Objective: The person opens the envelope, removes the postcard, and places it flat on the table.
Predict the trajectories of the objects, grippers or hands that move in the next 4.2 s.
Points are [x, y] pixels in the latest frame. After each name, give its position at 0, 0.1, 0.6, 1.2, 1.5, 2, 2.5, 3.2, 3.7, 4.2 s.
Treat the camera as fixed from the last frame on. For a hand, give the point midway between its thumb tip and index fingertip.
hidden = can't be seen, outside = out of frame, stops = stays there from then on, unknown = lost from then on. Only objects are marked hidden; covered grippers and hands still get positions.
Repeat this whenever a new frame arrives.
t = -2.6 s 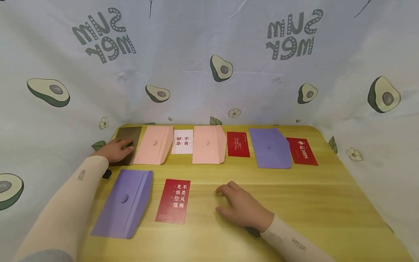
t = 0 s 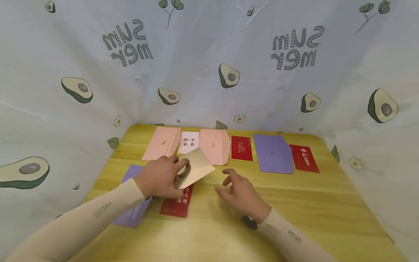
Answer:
gold envelope: [191, 170] [196, 176] [212, 188] [212, 207] stops
left hand: [191, 179] [197, 185] [214, 198] [220, 203] [219, 208] [218, 214] stops
right hand: [227, 182] [228, 182] [237, 186] [239, 183] [235, 182] [231, 181] [231, 181] [217, 205] [220, 205] [222, 203]

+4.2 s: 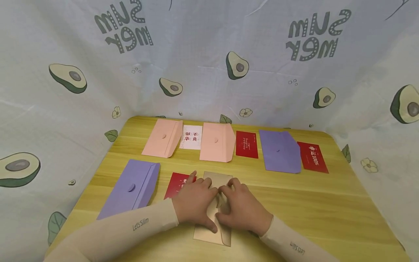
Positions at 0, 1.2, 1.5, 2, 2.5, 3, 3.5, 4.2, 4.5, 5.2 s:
left hand: [223, 216] [221, 218] [222, 219] [224, 221] [242, 211] [241, 211] [240, 211] [237, 209] stops
right hand: [226, 205] [250, 209] [249, 209] [249, 210] [248, 210] [249, 210] [249, 210] [246, 209] [245, 207] [244, 202]

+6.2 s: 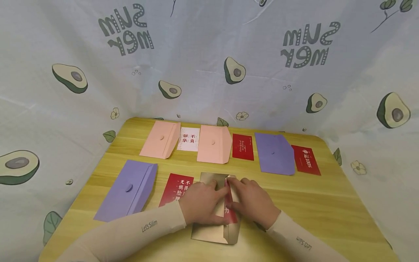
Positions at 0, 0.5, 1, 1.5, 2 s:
red postcard with three rows of white text: [229, 205] [232, 203] [235, 201] [245, 200] [258, 203]
right hand: [235, 194] [239, 192] [246, 190] [260, 191] [274, 195]

